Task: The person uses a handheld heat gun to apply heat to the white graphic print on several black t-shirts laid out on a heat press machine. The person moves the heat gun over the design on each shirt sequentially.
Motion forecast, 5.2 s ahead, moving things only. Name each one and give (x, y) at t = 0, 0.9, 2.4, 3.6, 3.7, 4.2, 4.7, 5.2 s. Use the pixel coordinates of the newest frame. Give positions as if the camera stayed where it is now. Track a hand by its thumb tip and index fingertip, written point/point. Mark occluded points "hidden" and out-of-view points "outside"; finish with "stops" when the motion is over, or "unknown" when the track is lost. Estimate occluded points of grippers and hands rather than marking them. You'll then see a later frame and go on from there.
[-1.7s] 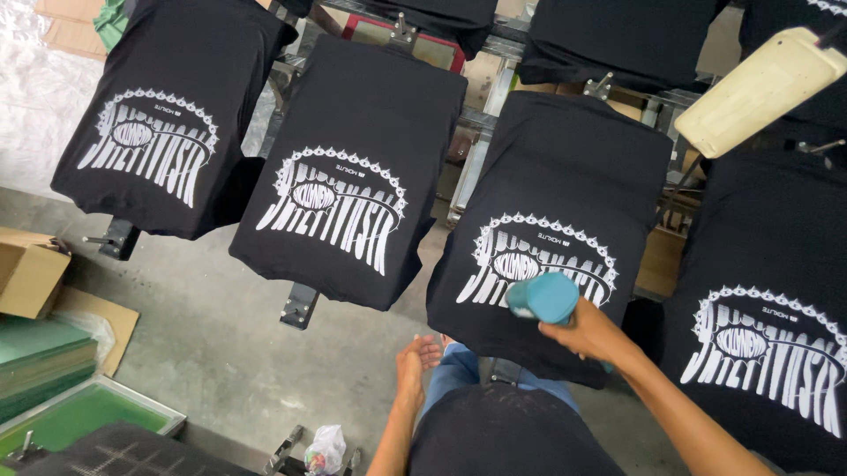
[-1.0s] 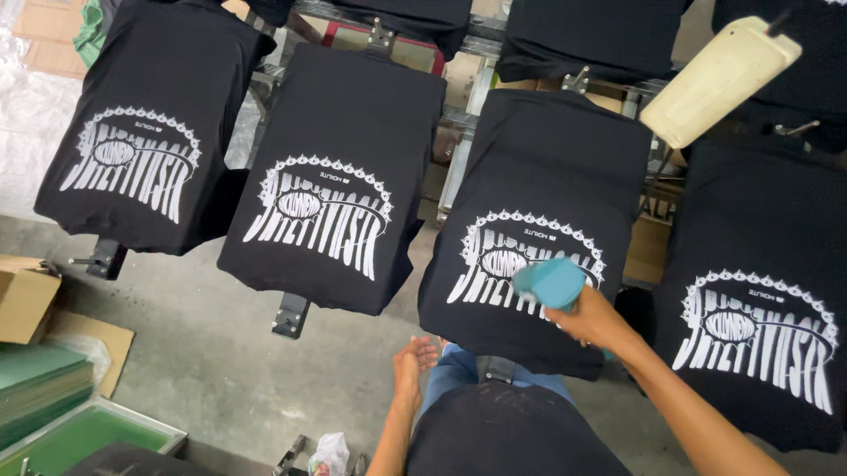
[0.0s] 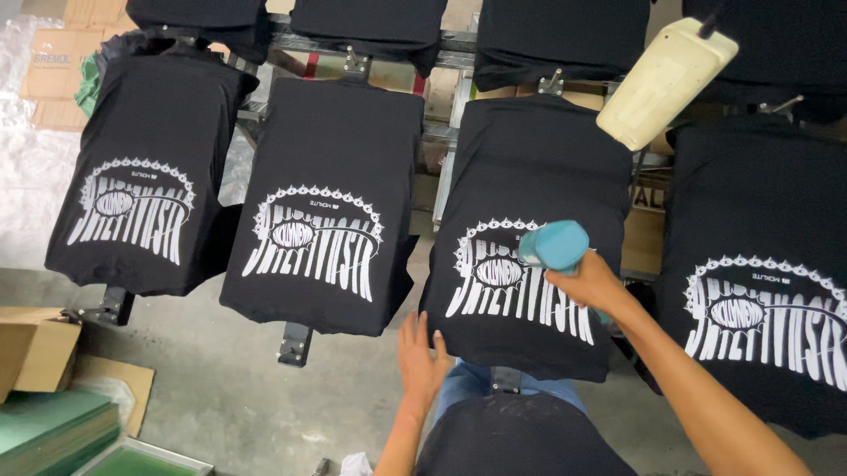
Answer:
teal heat gun: (559, 247) (569, 252) (454, 298) (466, 298) (497, 281) (572, 280) (565, 245) (563, 255)
left hand: (435, 334)/(425, 315) (456, 339)/(451, 309) (479, 462)/(481, 462) (459, 453)/(470, 454) (457, 446)/(467, 447) (472, 363)/(481, 364) (479, 353)/(482, 361) (479, 358)/(479, 363)
right hand: (547, 276)/(563, 278) (555, 279)/(575, 288) (472, 326)/(465, 306) (482, 332)/(471, 300) (510, 315)/(494, 278) (573, 313)/(572, 301) (568, 274)/(582, 269) (568, 290)/(568, 257)

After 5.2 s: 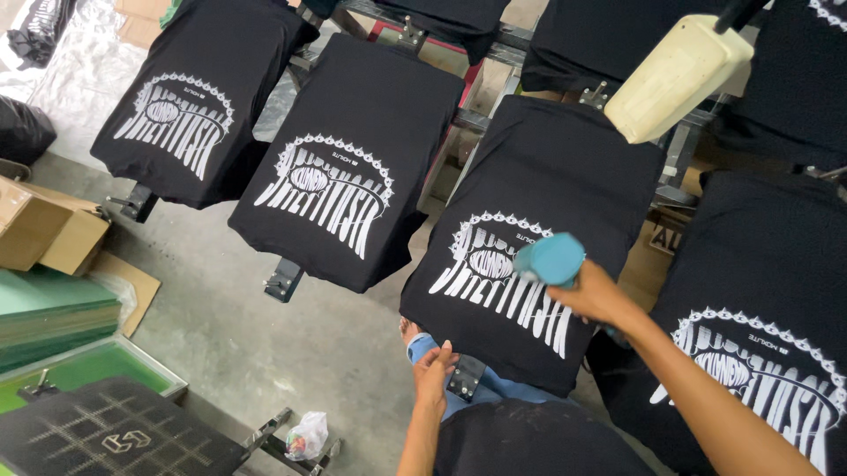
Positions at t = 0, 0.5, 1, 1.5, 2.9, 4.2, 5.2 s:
teal heat gun: (553, 260) (540, 293) (557, 253) (537, 311) (558, 298) (584, 256) (604, 263)
right hand: (548, 294)/(559, 264) (538, 329)/(541, 285) (552, 285)/(561, 271) (534, 341)/(538, 322) (550, 332)/(556, 293) (572, 286)/(588, 284) (582, 289)/(600, 299)

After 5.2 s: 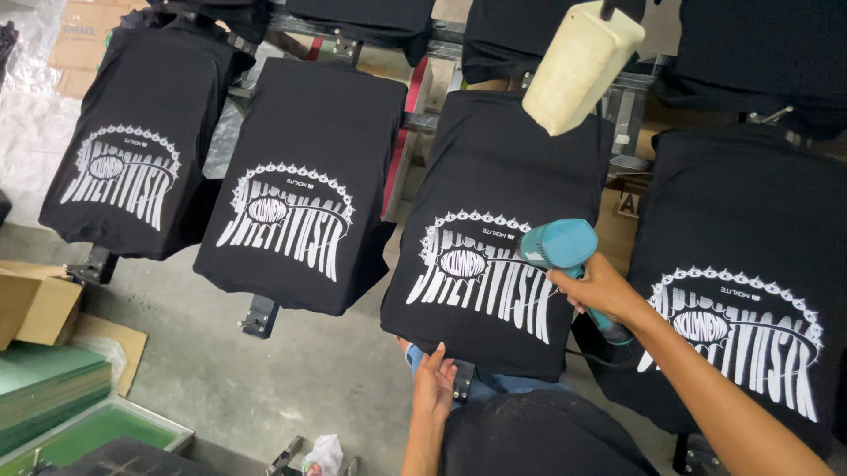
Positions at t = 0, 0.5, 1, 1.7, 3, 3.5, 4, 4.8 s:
teal heat gun: (564, 247) (547, 322) (564, 244) (554, 306) (578, 265) (574, 290) (569, 308) (572, 313)
right hand: (547, 276)/(566, 283) (538, 353)/(553, 357) (548, 274)/(564, 284) (546, 338)/(557, 333) (561, 294)/(571, 300) (559, 320)/(577, 331) (558, 340)/(578, 353) (563, 346)/(572, 351)

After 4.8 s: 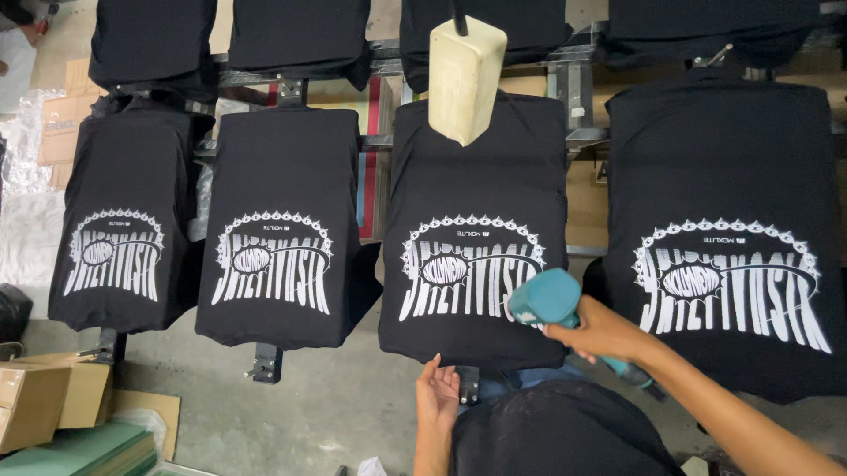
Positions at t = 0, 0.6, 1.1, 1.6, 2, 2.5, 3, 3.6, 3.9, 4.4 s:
teal heat gun: (548, 300) (563, 246) (561, 278) (561, 317) (568, 242) (566, 318) (598, 333) (582, 312) (579, 291) (576, 247)
right hand: (545, 335)/(556, 338) (550, 277)/(566, 291) (550, 309)/(575, 327) (552, 348)/(582, 366) (550, 271)/(571, 288) (557, 350)/(584, 368) (582, 362)/(602, 376) (569, 343)/(594, 364) (565, 321)/(588, 341) (561, 276)/(580, 291)

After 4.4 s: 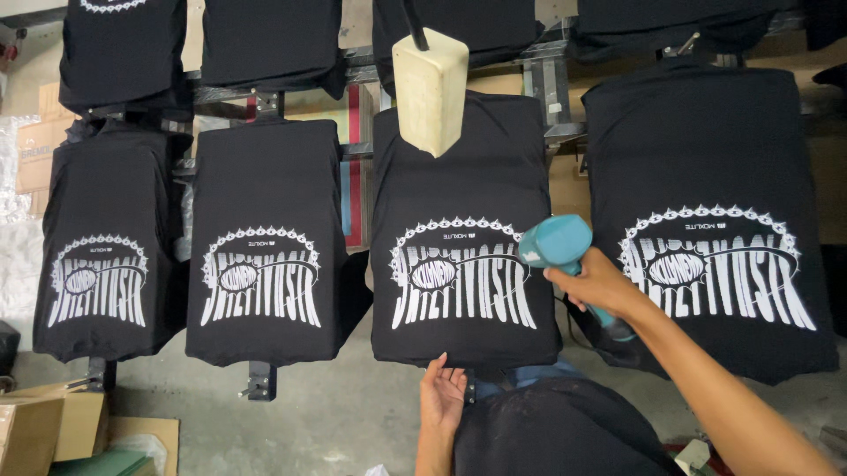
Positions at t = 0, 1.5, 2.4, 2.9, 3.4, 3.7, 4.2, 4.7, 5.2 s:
teal heat gun: (557, 243) (572, 241) (536, 212) (503, 200) (470, 201) (454, 202) (432, 204) (409, 209) (384, 220)
right hand: (545, 273)/(564, 286) (555, 271)/(572, 286) (525, 242)/(545, 254) (496, 232)/(516, 238) (467, 232)/(487, 243) (453, 233)/(472, 243) (433, 235)/(450, 241) (412, 240)/(429, 247) (388, 251)/(412, 258)

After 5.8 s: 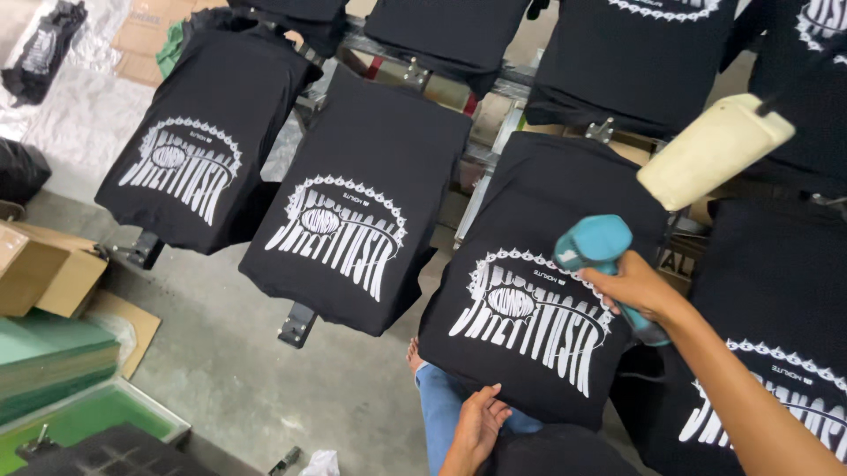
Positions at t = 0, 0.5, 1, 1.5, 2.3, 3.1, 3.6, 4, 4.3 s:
teal heat gun: (596, 243) (607, 275) (593, 261) (605, 268) (692, 337) outside outside outside outside
left hand: (499, 388)/(493, 392) (497, 385)/(494, 384) (497, 384)/(493, 384) (496, 384)/(489, 386) (488, 383)/(481, 387) (494, 344)/(479, 316) (538, 361)/(529, 334) (661, 311)/(656, 300) (633, 450)/(626, 458)
right hand: (576, 276)/(595, 290) (590, 302)/(611, 320) (575, 289)/(595, 308) (586, 296)/(603, 311) (670, 359)/(693, 385) outside unknown

